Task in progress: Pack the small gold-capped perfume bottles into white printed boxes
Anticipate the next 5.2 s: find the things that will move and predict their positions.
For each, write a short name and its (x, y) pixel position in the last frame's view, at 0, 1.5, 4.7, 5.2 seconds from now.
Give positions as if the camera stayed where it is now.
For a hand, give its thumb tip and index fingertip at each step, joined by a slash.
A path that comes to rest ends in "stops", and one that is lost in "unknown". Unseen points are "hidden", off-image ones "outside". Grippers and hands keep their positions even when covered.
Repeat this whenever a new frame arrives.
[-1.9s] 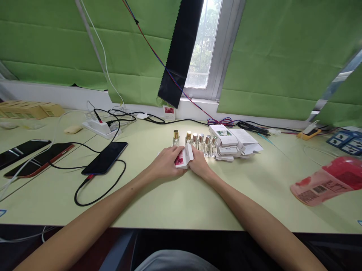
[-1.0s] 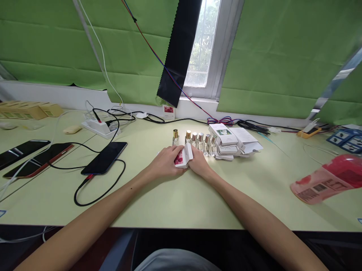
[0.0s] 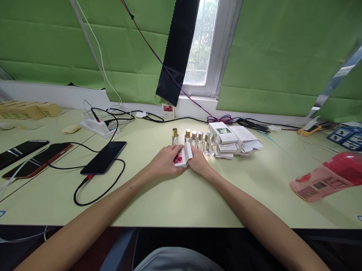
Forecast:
left hand: (186, 167)/(186, 152) (186, 165)/(186, 144) unknown
right hand: (187, 156)/(185, 154) (186, 147)/(183, 149) (188, 144)/(186, 148) (188, 143)/(186, 148)

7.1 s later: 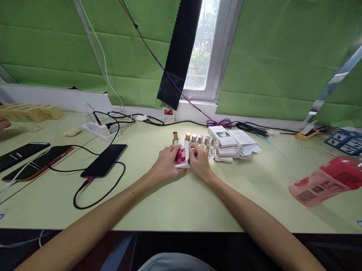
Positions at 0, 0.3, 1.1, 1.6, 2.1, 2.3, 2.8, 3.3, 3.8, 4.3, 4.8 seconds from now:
right hand: (188, 147)/(188, 154) (188, 147)/(188, 154) (188, 149)/(185, 152) (191, 158)/(190, 155) (189, 155)/(187, 155) (189, 156)/(186, 156) (191, 158)/(190, 156) stops

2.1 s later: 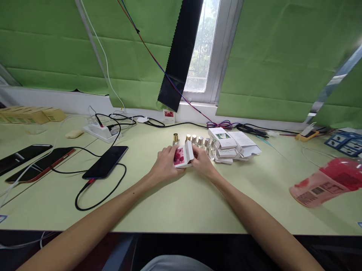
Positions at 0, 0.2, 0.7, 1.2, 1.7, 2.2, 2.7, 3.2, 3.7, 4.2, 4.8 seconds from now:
right hand: (190, 157)/(187, 157) (190, 157)/(187, 157) (192, 159)/(190, 158) (193, 161)/(190, 158) (192, 161)/(189, 159) (192, 161)/(190, 158) (193, 161)/(191, 159) (193, 161)/(191, 159) (192, 161)/(190, 159) (191, 160)/(190, 159) (191, 149)/(190, 153)

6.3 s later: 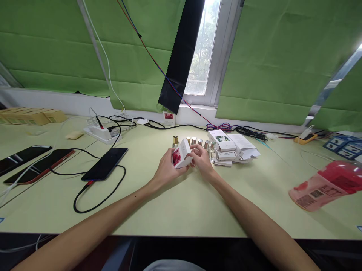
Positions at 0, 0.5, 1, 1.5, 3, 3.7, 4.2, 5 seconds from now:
left hand: (187, 166)/(180, 154) (188, 164)/(177, 154) (191, 164)/(181, 153) (192, 164)/(187, 154) (181, 156)/(181, 146) (178, 156)/(174, 143) (181, 154)/(173, 141) (180, 156)/(169, 144)
right hand: (188, 153)/(190, 150) (183, 152)/(190, 147) (184, 152)/(188, 143) (182, 153)/(187, 142) (184, 149)/(186, 145) (186, 149)/(189, 145) (186, 149)/(189, 145) (185, 149)/(186, 147)

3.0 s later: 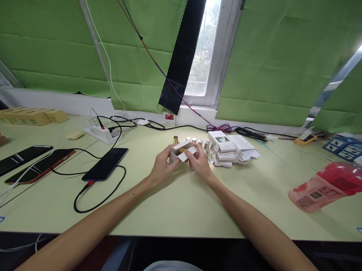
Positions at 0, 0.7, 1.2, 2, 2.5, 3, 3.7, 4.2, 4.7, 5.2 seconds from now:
left hand: (181, 157)/(181, 147) (179, 156)/(174, 143) (181, 155)/(173, 142) (180, 156)/(169, 144) (179, 157)/(168, 145) (179, 156)/(169, 144) (179, 156)/(172, 145) (180, 156)/(175, 146) stops

